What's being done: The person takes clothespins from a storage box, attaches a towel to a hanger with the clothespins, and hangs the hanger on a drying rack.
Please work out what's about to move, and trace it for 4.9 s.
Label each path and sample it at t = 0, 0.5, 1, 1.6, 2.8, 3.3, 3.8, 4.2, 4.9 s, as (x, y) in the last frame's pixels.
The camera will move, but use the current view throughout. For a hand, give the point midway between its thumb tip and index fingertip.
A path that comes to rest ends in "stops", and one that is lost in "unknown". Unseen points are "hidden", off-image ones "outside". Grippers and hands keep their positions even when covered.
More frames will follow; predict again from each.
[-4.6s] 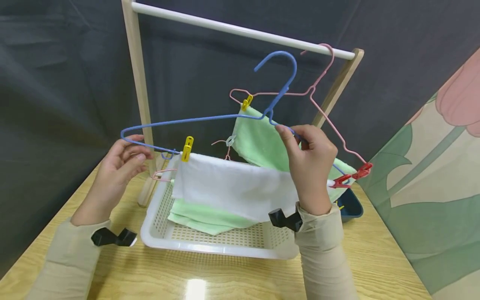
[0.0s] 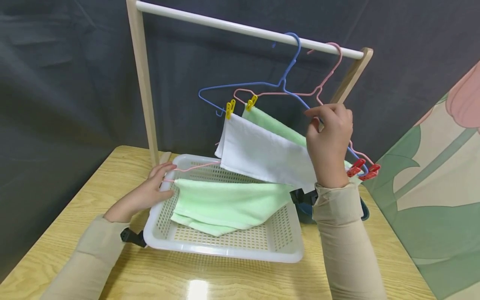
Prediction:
left hand: (181, 179) (181, 179) (181, 179) (180, 180) (183, 169) (187, 171) (190, 175) (188, 177) (180, 175)
right hand: (316, 115) (318, 142) (320, 174) (319, 191) (326, 197) (327, 203) (330, 202) (330, 197) (332, 193)

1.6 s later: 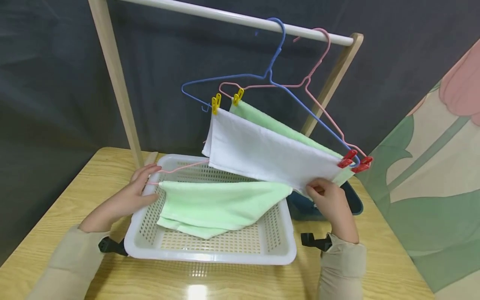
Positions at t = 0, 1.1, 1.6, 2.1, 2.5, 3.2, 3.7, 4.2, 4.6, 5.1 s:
left hand: (165, 182) (167, 170) (172, 172) (176, 176) (173, 178) (164, 177) (153, 175) (135, 177) (132, 176) (130, 174)
right hand: (312, 188) (320, 194) (321, 200) (324, 198) (324, 192) (326, 189) (338, 199) (344, 192) (357, 182) (369, 177)

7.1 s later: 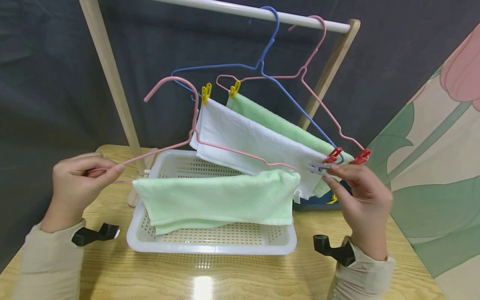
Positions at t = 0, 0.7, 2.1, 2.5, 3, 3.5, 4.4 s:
gray clothespin: (320, 168) (310, 176) (299, 181) (295, 181) (291, 180) (291, 178) (289, 172)
left hand: (126, 169) (127, 169) (128, 179) (130, 181) (134, 176) (135, 174) (129, 164)
right hand: (336, 175) (328, 186) (312, 190) (306, 187) (299, 184) (300, 182) (317, 183)

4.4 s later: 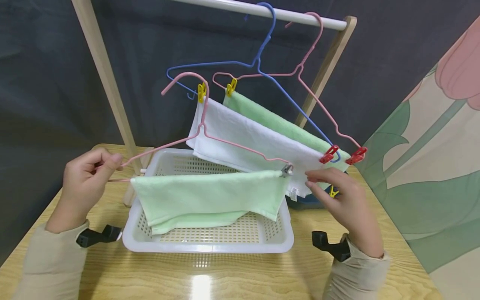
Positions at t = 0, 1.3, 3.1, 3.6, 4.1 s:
gray clothespin: (287, 170) (278, 174) (276, 178) stops
right hand: (314, 181) (332, 182) (343, 177) unknown

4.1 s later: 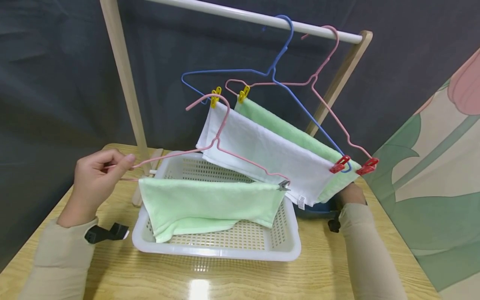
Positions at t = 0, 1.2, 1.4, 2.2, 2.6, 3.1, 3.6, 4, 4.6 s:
gray clothespin: (283, 185) (284, 188) (284, 188) (284, 186) (287, 184) (294, 181) stops
yellow clothespin: hidden (351, 188) (350, 189) (352, 195) (334, 191) (309, 181) (281, 174) (257, 167) (228, 163)
right hand: (347, 188) (351, 188) (354, 188) (359, 195) (340, 191) (317, 180) (290, 176) (267, 168) (237, 164)

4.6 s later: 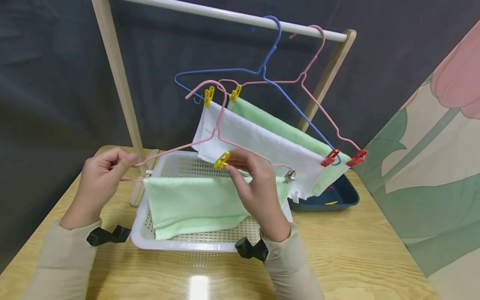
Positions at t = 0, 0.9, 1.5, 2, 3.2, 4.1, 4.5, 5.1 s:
pink hanger with green towel: (215, 193) (205, 197) (198, 200) (194, 206) (229, 195) (231, 199) (200, 207) (218, 198)
gray clothespin: (289, 175) (289, 177) (289, 178) (290, 178) (291, 179) (293, 187) stops
yellow clothespin: (222, 160) (189, 167) (175, 170) (161, 173) (153, 178) stops
right hand: (231, 161) (198, 168) (184, 169) (171, 171) (161, 178) (167, 180) (195, 175) (250, 155)

